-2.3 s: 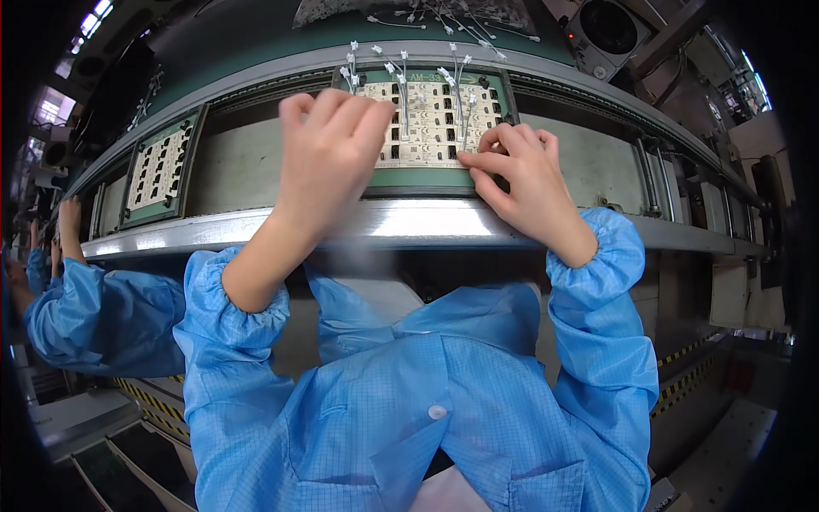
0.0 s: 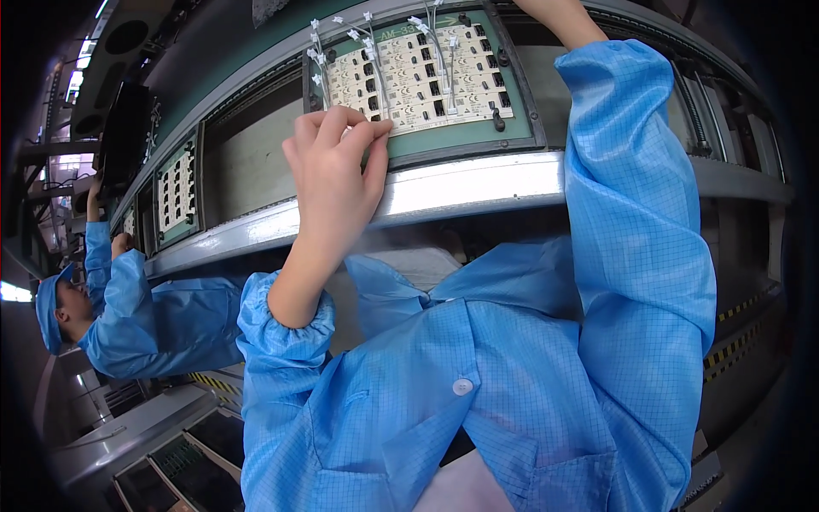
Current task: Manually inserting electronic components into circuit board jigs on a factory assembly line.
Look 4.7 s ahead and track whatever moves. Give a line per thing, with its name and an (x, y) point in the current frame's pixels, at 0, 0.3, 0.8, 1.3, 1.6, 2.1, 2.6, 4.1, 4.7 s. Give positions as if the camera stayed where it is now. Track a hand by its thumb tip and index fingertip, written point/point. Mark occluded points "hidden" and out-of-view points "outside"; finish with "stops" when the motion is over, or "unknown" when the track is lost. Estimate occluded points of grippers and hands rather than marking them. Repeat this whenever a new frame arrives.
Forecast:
wire with white connector: hidden outside outside (442, 12) (440, 18) (440, 13) (432, 32) outside (407, 3)
left hand: (383, 141)/(385, 130) (389, 98)/(382, 94) (434, 12)/(429, 2) (414, 22)/(425, 17) (414, 20)/(419, 17) (311, 22)/(303, 30) (384, 27)/(379, 11) (388, 10)/(387, 8) (383, 10)/(390, 7)
right hand: outside outside outside (452, 3)/(448, 1) (463, 9)/(459, 7) outside (431, 27)/(437, 20) outside outside

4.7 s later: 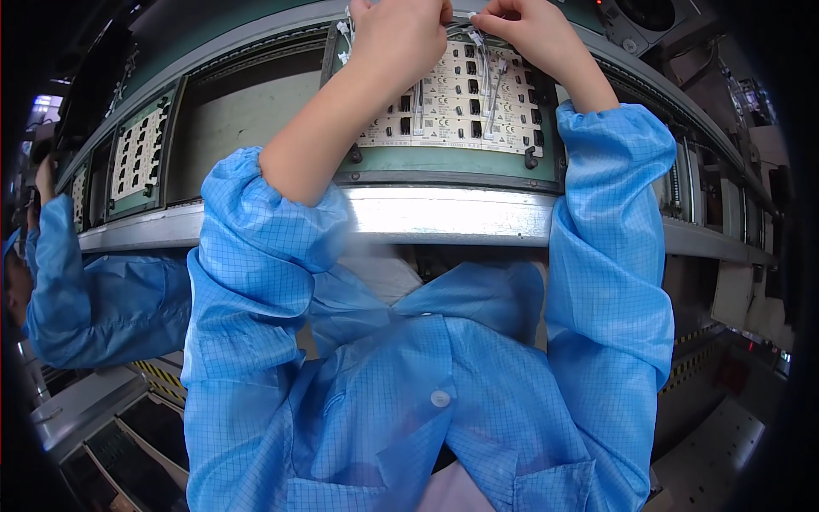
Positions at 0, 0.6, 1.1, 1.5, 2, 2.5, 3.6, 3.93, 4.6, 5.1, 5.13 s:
wire with white connector: (463, 22) (476, 23) (472, 33) (466, 33) (446, 18) (461, 29) (470, 34) (470, 36) (449, 40) stops
left hand: (440, 20)/(444, 19) (441, 26)/(445, 26) (452, 30)/(460, 27) (435, 19)/(436, 19) outside (449, 30)/(440, 30) (446, 32)/(436, 34) (450, 34)/(444, 34) outside outside outside
right hand: (481, 20)/(488, 22) (484, 15)/(492, 20) (486, 31)/(487, 26) (492, 32)/(489, 27) (496, 11)/outside (491, 27)/(487, 19) (497, 34)/(495, 30) (493, 30)/(493, 28) (495, 10)/(489, 6) outside outside

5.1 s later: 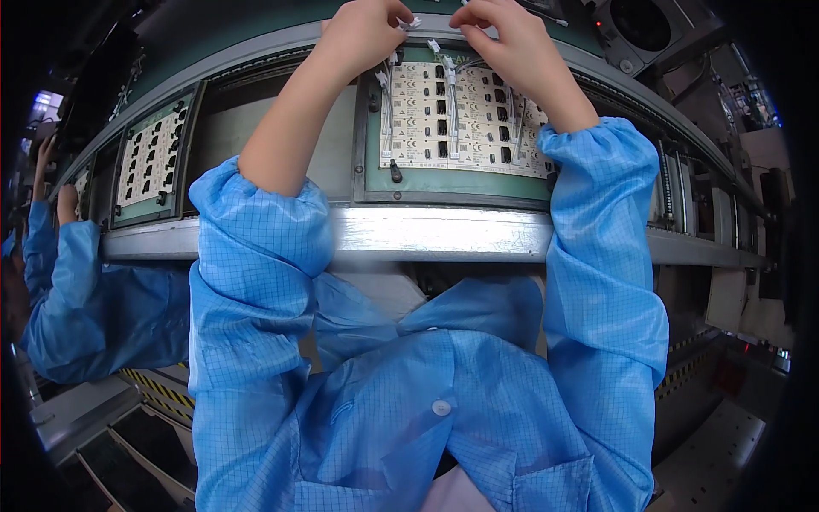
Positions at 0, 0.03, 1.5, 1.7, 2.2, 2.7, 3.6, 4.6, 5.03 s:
green jig with circuit board panel: (470, 124) (470, 124) (470, 124) (470, 124) (470, 124) (470, 124) (470, 124) (683, 178) (730, 205)
green jig with circuit board panel: (154, 159) (154, 159) (154, 159) (154, 159) (154, 159) (154, 159) (154, 159) (160, 153) (166, 128)
wire with white connector: (409, 23) (414, 22) (424, 34) (421, 47) (421, 51) (409, 57) (415, 62) hidden hidden
left hand: (398, 26)/(402, 19) (401, 26)/(404, 18) (414, 37)/(425, 21) (408, 42)/(423, 29) (409, 45)/(420, 34) (391, 49)/(405, 43) (348, 13)/(352, 12) (113, 160)/(110, 160) (113, 147)/(109, 172)
right hand: (470, 28)/(464, 23) (470, 26)/(465, 21) (452, 39)/(442, 30) (473, 40)/(453, 30) (487, 46)/(476, 41) (499, 33)/(493, 28) (456, 61)/(454, 45) (641, 180)/(674, 149) (716, 209)/(732, 212)

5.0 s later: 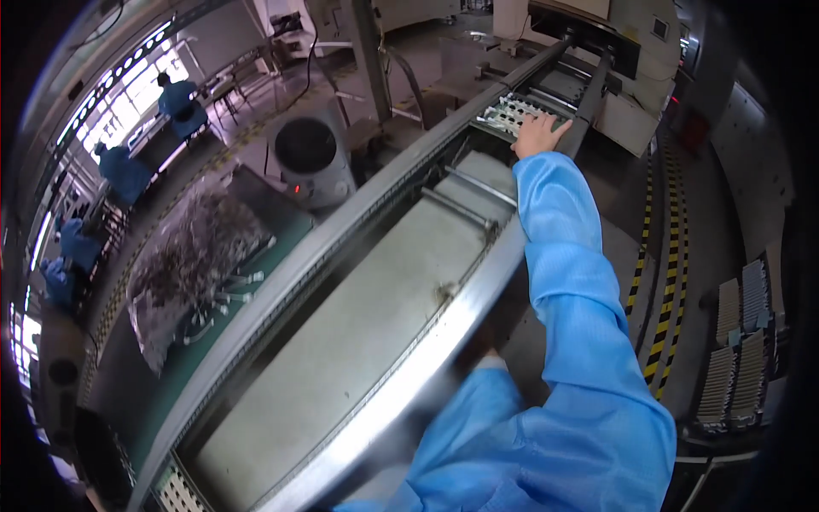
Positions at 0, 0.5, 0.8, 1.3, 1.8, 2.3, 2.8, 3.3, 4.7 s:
green jig with circuit board panel: (525, 122) (538, 89) (541, 85) (563, 83) stops
green jig with circuit board panel: (177, 494) (201, 471) (221, 452) (262, 412) (299, 387) stops
wire with white connector: hidden hidden hidden hidden (189, 379) (214, 328) (197, 424) (202, 445) hidden
wire with white connector: hidden hidden hidden hidden hidden hidden (231, 317) (211, 328) hidden
right hand: (521, 144)/(533, 121) (541, 107)/(558, 91) (551, 105)/(561, 91) (449, 120)/(439, 101) (246, 317)/(241, 316) (254, 306)/(251, 300) (237, 318)/(231, 309) (216, 331)/(208, 317) (229, 311)/(228, 308)

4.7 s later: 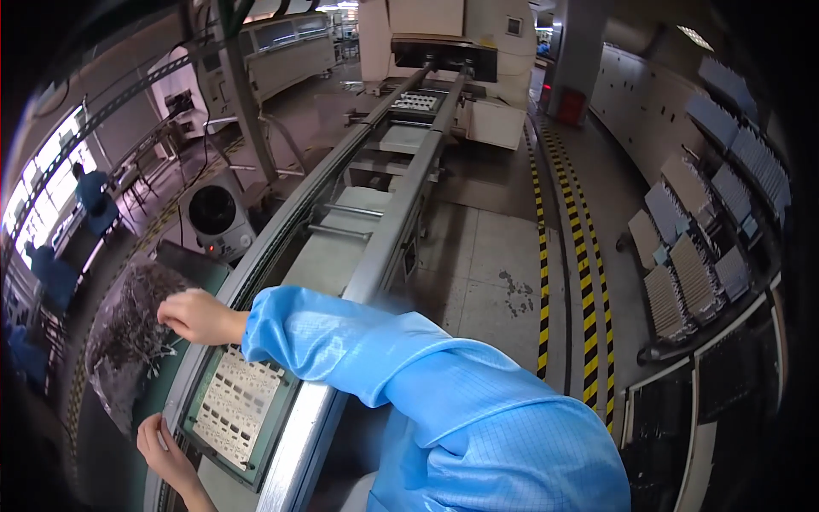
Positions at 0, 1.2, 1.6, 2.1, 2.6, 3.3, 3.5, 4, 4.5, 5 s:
wire with white connector: hidden hidden hidden (185, 405) (187, 412) (181, 404) (182, 404) (187, 415) (182, 421) (184, 424)
left hand: (159, 425)/(156, 419) (190, 421)/(188, 419) (174, 439)/(170, 433) (198, 438)/(195, 434) (195, 418)/(191, 415) (196, 417)/(195, 415) (197, 420)/(196, 418) (199, 441)/(196, 438) (195, 448)/(193, 444) (185, 435)/(182, 432)
right hand: (168, 324)/(167, 322) (237, 305)/(236, 298) (195, 330)/(195, 321) (189, 389)/(185, 385) (210, 382)/(204, 378) (219, 381)/(211, 377) (218, 381)/(211, 379) (197, 398)/(192, 396) (191, 403)/(188, 400) (196, 387)/(193, 384)

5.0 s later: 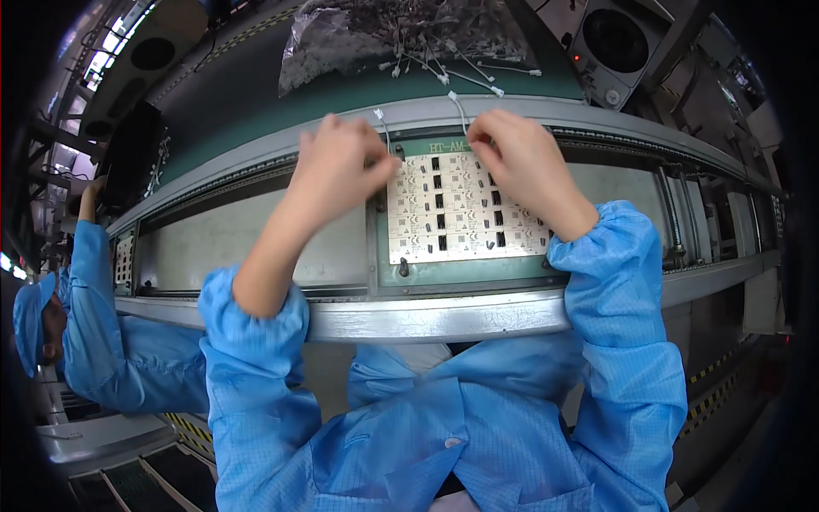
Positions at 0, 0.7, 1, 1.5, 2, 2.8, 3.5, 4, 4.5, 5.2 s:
wire with white connector: (461, 114) (441, 121) (435, 128) (431, 126) (439, 129) stops
wire with white connector: hidden hidden hidden hidden (363, 128) (381, 144) (378, 143) (387, 150) stops
wire with white connector: hidden hidden hidden hidden hidden hidden hidden (522, 82) (530, 103) (473, 136)
wire with white connector: hidden hidden hidden hidden hidden hidden hidden hidden (405, 71) (381, 117)
left hand: (388, 153)/(385, 145) outside (346, 127)/(347, 123) (351, 193)/(351, 193) (331, 189)/(332, 180) (381, 182)/(378, 178) (388, 190)/(383, 184) (402, 204)/(397, 200) (376, 72)/(380, 59) (340, 130)/(341, 117)
right hand: (477, 141)/(476, 134) (460, 160)/(461, 156) (442, 175)/(443, 169) (425, 174)/(425, 165) (449, 119)/(440, 114) (478, 33)/(483, 34) (548, 63)/(548, 59) (567, 69)/(570, 66) (549, 106)/(550, 101) (496, 165)/(497, 159)

